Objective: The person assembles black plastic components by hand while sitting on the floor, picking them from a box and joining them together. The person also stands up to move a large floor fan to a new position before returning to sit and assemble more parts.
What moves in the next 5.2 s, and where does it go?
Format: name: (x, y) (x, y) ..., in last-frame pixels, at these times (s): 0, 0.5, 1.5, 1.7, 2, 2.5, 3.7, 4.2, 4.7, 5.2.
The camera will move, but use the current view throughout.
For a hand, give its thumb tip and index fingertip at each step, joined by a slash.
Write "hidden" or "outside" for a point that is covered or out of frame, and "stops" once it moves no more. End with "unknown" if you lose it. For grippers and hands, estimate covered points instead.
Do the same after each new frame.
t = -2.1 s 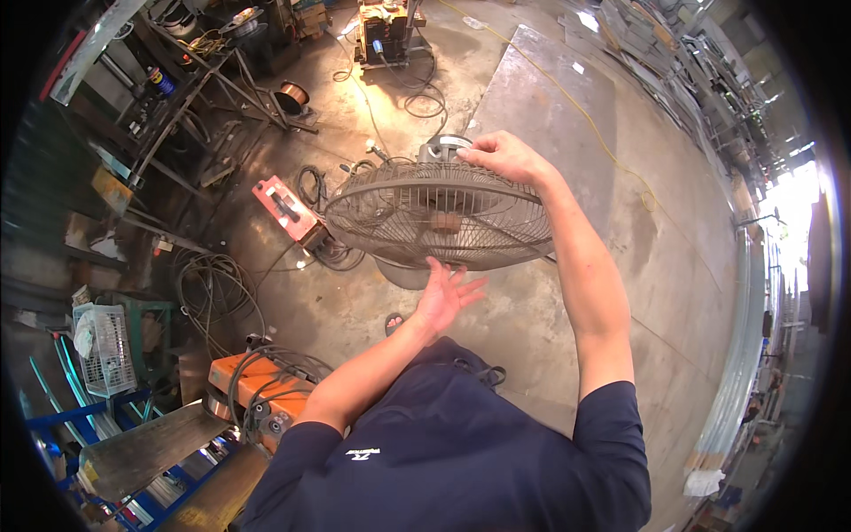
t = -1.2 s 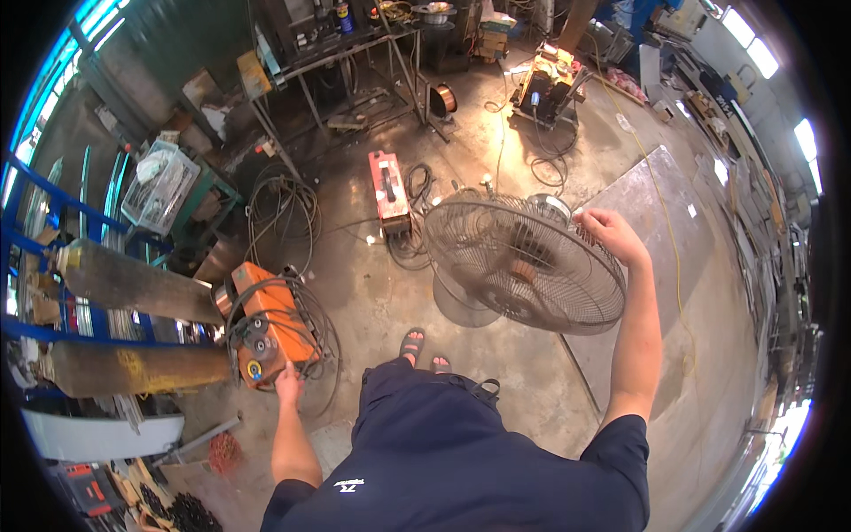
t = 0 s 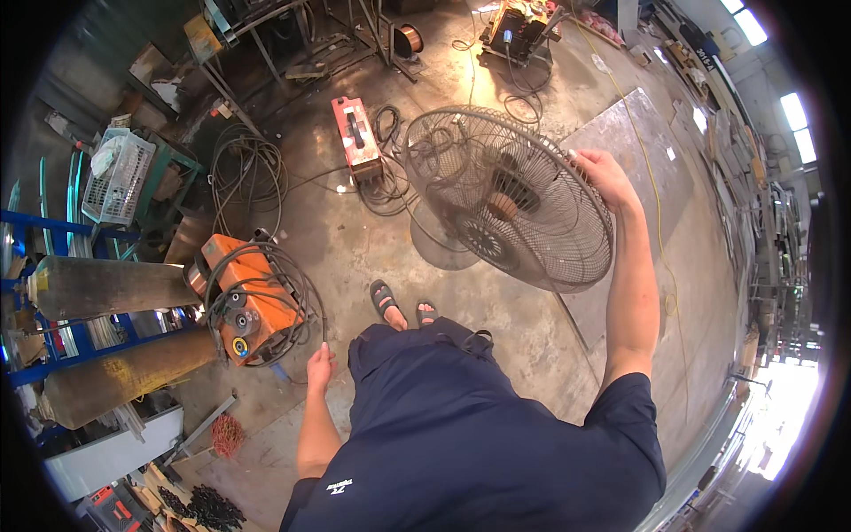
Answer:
left hand: (325, 344)/(330, 350) (331, 344)/(336, 350) (390, 418)/(392, 417) (395, 444)/(396, 440) (423, 481)/(424, 476) (393, 528)/(396, 520) outside outside outside outside
right hand: (571, 152)/(564, 166) (599, 161)/(585, 152) (404, 351)/(403, 345) (423, 337)/(422, 332) (390, 354)/(394, 352) (291, 396)/(291, 389) (264, 522)/(263, 515) outside outside outside

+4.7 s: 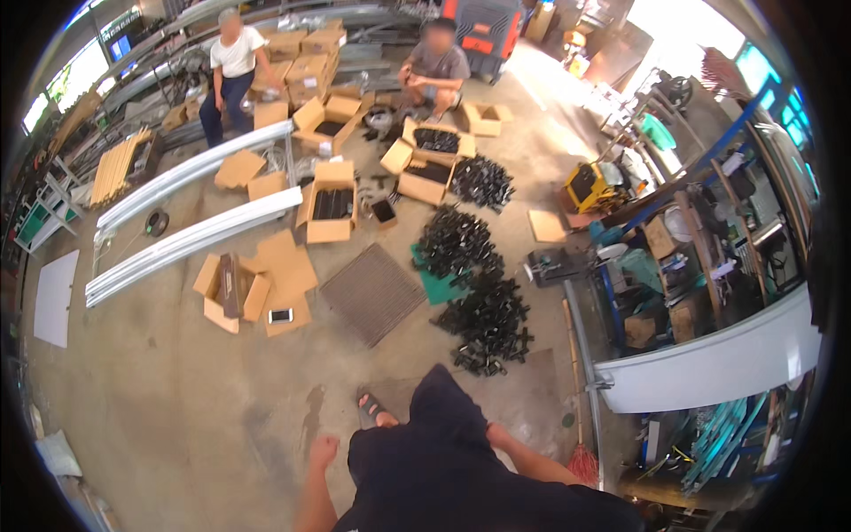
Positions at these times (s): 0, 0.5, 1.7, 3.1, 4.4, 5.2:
left hand: (337, 439)/(334, 441) (319, 335)/(305, 338) (297, 219)/(296, 223) (334, 169)/(334, 171) (300, 153)/(308, 153) (350, 162)/(355, 162)
right hand: (484, 431)/(483, 432) (452, 350)/(452, 353) (374, 186)/(382, 187) (368, 195)/(369, 192) (340, 219)/(341, 216) (360, 165)/(361, 164)

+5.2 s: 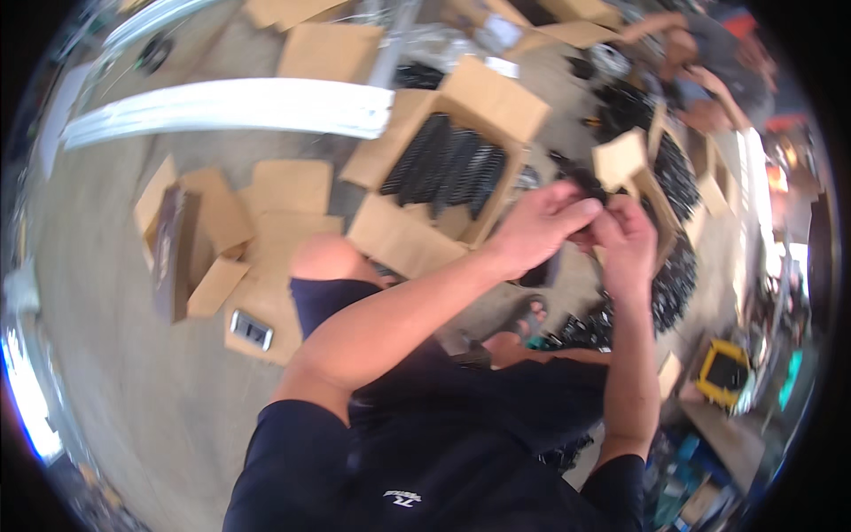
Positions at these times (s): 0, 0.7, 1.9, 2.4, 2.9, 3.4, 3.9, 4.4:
black T-shaped pipe connector: (586, 190) (569, 216) (571, 199) (584, 198) (580, 214) (579, 198) (565, 193) (563, 206)
left hand: (591, 200)/(597, 200) (560, 207)/(568, 207) (571, 211)/(574, 190) (578, 218)/(583, 189) (572, 239)/(581, 209) (573, 216)/(570, 179) (555, 213)/(557, 161) (549, 218)/(572, 174)
right hand: (595, 211)/(598, 210) (603, 234)/(604, 219) (584, 223)/(590, 210) (598, 228)/(598, 212) (581, 230)/(581, 216) (586, 209)/(579, 205) (521, 256)/(519, 257) (564, 226)/(566, 218)

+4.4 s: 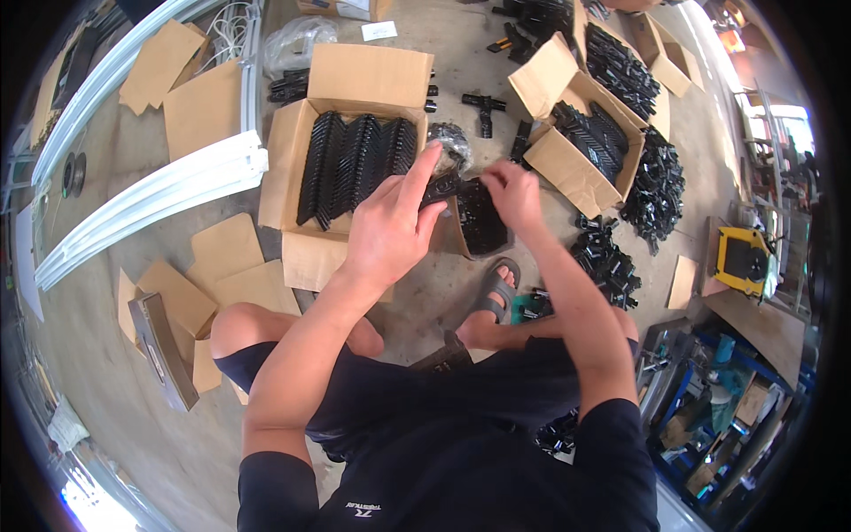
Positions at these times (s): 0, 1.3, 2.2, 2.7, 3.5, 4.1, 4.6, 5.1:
black T-shaped pipe connector: (443, 186) (453, 201) (432, 184) (456, 192) (458, 198) (447, 204) (362, 129) (325, 119)
left hand: (435, 205)/(433, 146) (450, 215)/(452, 152) (448, 210)/(415, 145) (461, 215)/(431, 147) (428, 225)/(404, 181) (427, 236)/(409, 198) (354, 153)/(345, 126) (311, 150)/(305, 120)
right hand: (486, 182)/(487, 171) (476, 202)/(468, 189) (588, 265)/(598, 243) (595, 322)/(602, 304) (524, 205)/(524, 193) (496, 263)/(508, 200) (477, 177)/(477, 178) (442, 169)/(442, 171)

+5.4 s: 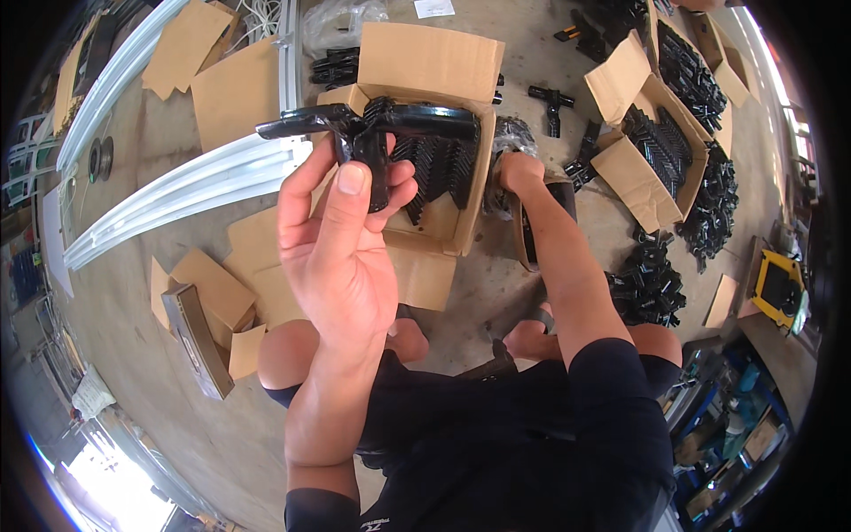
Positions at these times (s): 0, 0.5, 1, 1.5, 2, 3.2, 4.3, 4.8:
black T-shaped pipe connector: (364, 133) (379, 145) (478, 320) (467, 289) (467, 255) (486, 251) (507, 242) (501, 241)
left hand: (348, 174)/(339, 132) (364, 182)/(360, 147) (465, 360)/(439, 312) (446, 305)/(447, 273) (453, 283)/(447, 256) (476, 277)/(464, 254) (496, 259)/(488, 240) (494, 261)/(488, 242)
right hand: (508, 170)/(509, 168) (505, 179)/(502, 173) (478, 418)/(475, 417) (499, 339)/(489, 328) (493, 274)/(486, 265) (506, 266)/(501, 263) (520, 244)/(513, 252) (520, 246)/(510, 251)

